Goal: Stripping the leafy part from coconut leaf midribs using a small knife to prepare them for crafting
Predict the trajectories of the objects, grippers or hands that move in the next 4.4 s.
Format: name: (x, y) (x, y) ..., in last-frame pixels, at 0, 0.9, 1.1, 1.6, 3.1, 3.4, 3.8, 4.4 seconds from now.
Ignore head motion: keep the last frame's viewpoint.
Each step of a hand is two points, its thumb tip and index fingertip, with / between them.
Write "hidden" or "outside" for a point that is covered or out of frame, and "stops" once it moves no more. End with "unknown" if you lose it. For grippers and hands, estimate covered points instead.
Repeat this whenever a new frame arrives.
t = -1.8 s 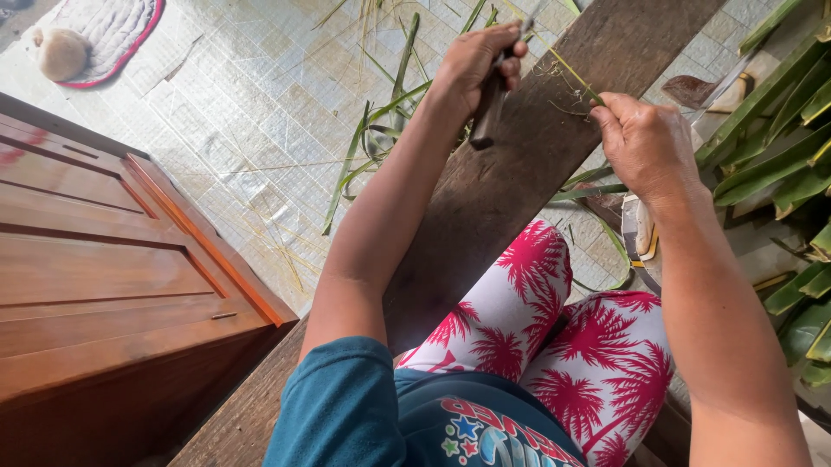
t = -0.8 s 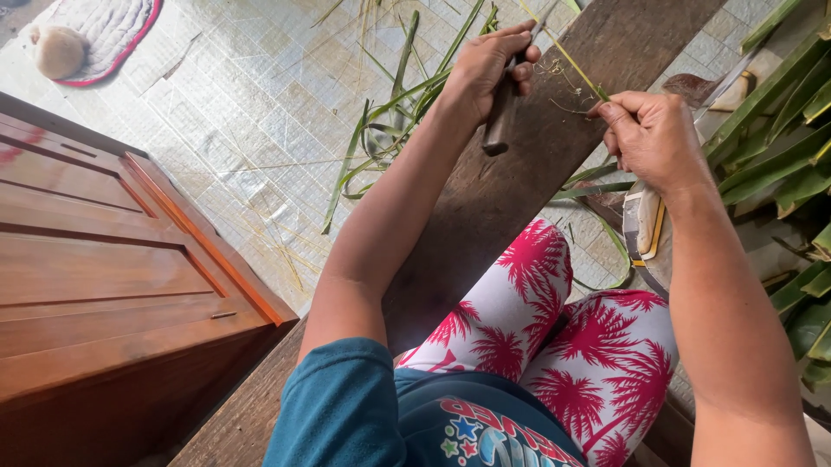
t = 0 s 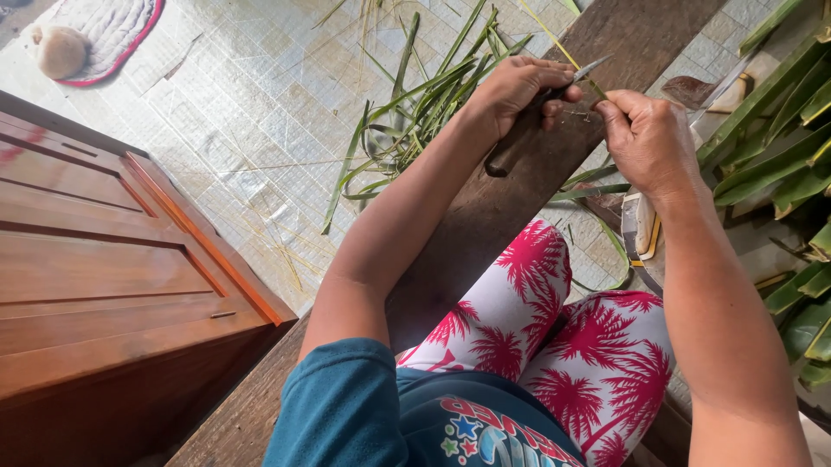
small knife with a wooden handle: (541, 110) (514, 88) (490, 77) (524, 95) (547, 123) (552, 112) (554, 122) (565, 134)
thin coconut leaf midrib: (561, 48) (558, 58) (562, 63) (577, 56) (595, 49) (625, 40) (583, 48) (581, 45)
left hand: (574, 77)/(579, 74) (531, 50)/(538, 46) (508, 34)/(518, 34) (549, 59)/(556, 45) (574, 78)/(583, 72) (565, 71)/(576, 59) (584, 77)/(594, 71) (599, 104)/(607, 102)
right hand: (601, 104)/(595, 112) (597, 109)/(600, 116) (603, 107)/(615, 133) (622, 100)/(624, 83) (618, 102)/(602, 113) (633, 93)/(617, 102) (606, 110)/(594, 114) (606, 113)/(597, 135)

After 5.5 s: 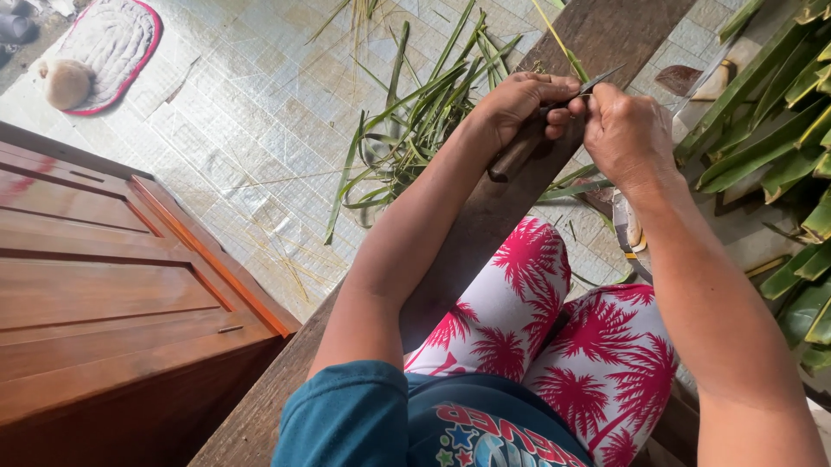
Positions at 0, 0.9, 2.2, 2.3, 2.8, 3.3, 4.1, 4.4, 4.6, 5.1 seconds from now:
small knife with a wooden handle: (548, 119) (519, 107) (551, 112) (552, 114) (552, 121) (541, 114) (550, 119) (542, 110) (531, 102) (549, 115)
thin coconut leaf midrib: (561, 45) (543, 38) (568, 50) (567, 49) (570, 53) (554, 48) (562, 51) (551, 49) (548, 48) (569, 48)
left hand: (578, 90)/(578, 89) (549, 69)/(555, 70) (576, 85)/(584, 76) (578, 87)/(585, 75) (578, 95)/(589, 83) (561, 85)/(574, 80) (574, 92)/(584, 82) (564, 84)/(572, 76) (550, 74)/(562, 66) (577, 85)/(586, 77)
right hand: (601, 108)/(600, 119) (573, 104)/(577, 122) (606, 96)/(604, 115) (612, 112)/(604, 117) (602, 97)/(608, 124) (591, 93)/(604, 119) (600, 93)/(606, 114) (592, 93)/(593, 84) (588, 95)/(593, 91) (601, 91)/(602, 100)

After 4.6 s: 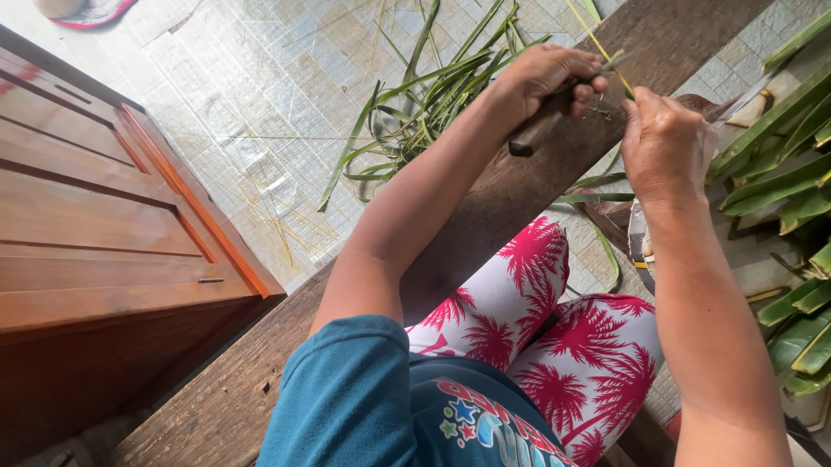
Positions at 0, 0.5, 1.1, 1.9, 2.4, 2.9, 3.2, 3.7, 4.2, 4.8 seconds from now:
small knife with a wooden handle: (569, 97) (585, 113) (540, 69) (551, 82) (577, 111) (566, 102) (560, 99) (567, 115) (563, 109) (572, 121)
thin coconut leaf midrib: (597, 44) (618, 49) (604, 50) (601, 52) (606, 47) (600, 45) (596, 45) (611, 50) (605, 54) (613, 56)
left hand: (595, 72)/(607, 66) (620, 88)/(630, 81) (571, 28)/(581, 17) (581, 53)/(592, 44) (610, 87)/(616, 81) (599, 79)/(609, 76) (594, 74)/(601, 73) (602, 97)/(615, 88) (594, 83)/(605, 82) (606, 101)/(619, 93)
right hand: (627, 101)/(633, 97) (640, 99)/(639, 108) (622, 104)/(632, 94) (624, 102)/(633, 130) (632, 96)/(633, 116) (619, 100)/(622, 106) (618, 101)/(628, 129) (622, 107)/(609, 117) (615, 106)/(605, 120) (626, 109)/(625, 125)

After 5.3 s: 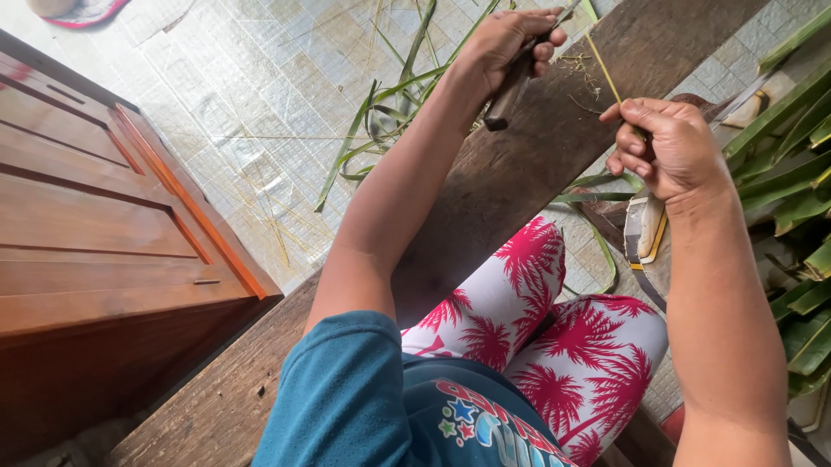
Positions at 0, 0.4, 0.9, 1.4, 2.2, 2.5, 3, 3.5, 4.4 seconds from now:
small knife with a wooden handle: (526, 65) (578, 111) (536, 71) (571, 107) (583, 106) (575, 106) (561, 98) (537, 93) (539, 100)
thin coconut leaf midrib: (599, 58) (625, 46) (609, 53) (619, 45) (619, 44) (616, 42) (606, 40) (584, 28) (546, 28)
left hand: (554, 24)/(564, 12) (618, 89)/(629, 81) (574, 33)/(588, 19) (607, 86)/(621, 77) (616, 82)/(626, 75) (609, 84)/(625, 76) (600, 72)/(608, 66) (571, 56)/(580, 57) (568, 63)/(571, 66)
right hand: (620, 109)/(605, 122) (648, 89)/(633, 105) (632, 96)/(618, 112) (629, 98)/(614, 108) (632, 92)/(617, 105) (635, 98)/(620, 102) (618, 100)/(613, 96) (622, 105)/(612, 109) (637, 125)/(633, 132)

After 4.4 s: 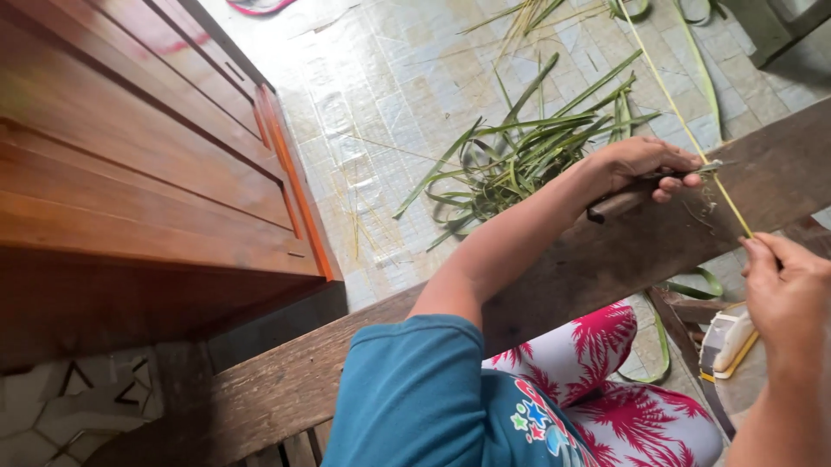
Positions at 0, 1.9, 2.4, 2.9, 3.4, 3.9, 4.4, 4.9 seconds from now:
small knife with a wooden handle: (656, 187) (645, 164) (626, 157) (637, 161) (627, 178) (685, 189) (673, 185) (673, 214)
thin coconut leaf midrib: (686, 130) hidden hidden outside outside (828, 346) (738, 237) (719, 355)
left hand: (697, 163)/(698, 167) (696, 144)/(699, 142) (667, 132)/(668, 134) (660, 149)/(660, 138) (665, 143)/(655, 136) (741, 188)/(723, 187) (728, 190)/(718, 188) (715, 203)/(720, 211)

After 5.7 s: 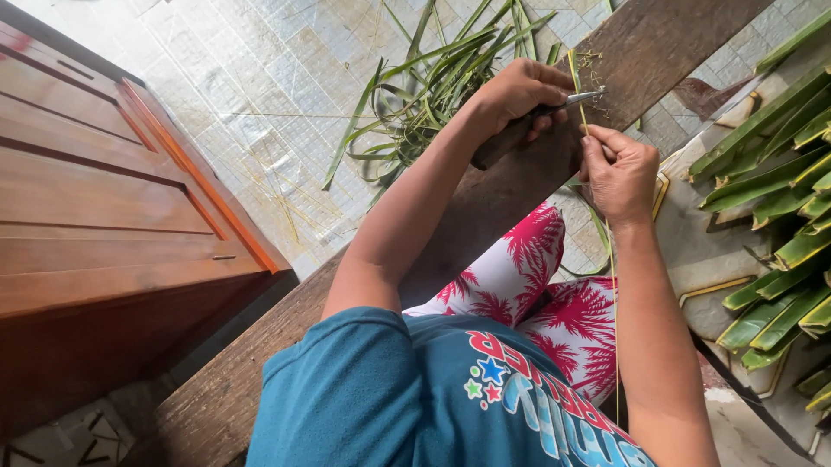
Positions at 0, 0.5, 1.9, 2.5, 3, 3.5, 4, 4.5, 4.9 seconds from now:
small knife with a wooden handle: (532, 119) (537, 117) (526, 103) (547, 123) (559, 116) (535, 114) (525, 123) (512, 127) (510, 125)
thin coconut leaf midrib: (610, 246) (614, 243) (620, 242) (613, 245) (628, 236) (627, 238) (618, 229) (627, 241) (622, 238)
left hand: (564, 103)/(577, 86) (563, 95)/(570, 51) (560, 76)/(571, 59) (578, 101)/(588, 96) (587, 90)/(593, 70) (558, 81)/(557, 85) (541, 83)/(537, 90) (529, 82)/(529, 102) (527, 78)/(529, 99)
right hand: (586, 138)/(580, 127) (587, 135)/(580, 126) (605, 134)/(601, 126) (593, 139)/(589, 128) (608, 148)/(605, 137) (595, 129)/(595, 155) (581, 126)/(576, 117) (583, 166)/(582, 123) (582, 142)/(580, 122)

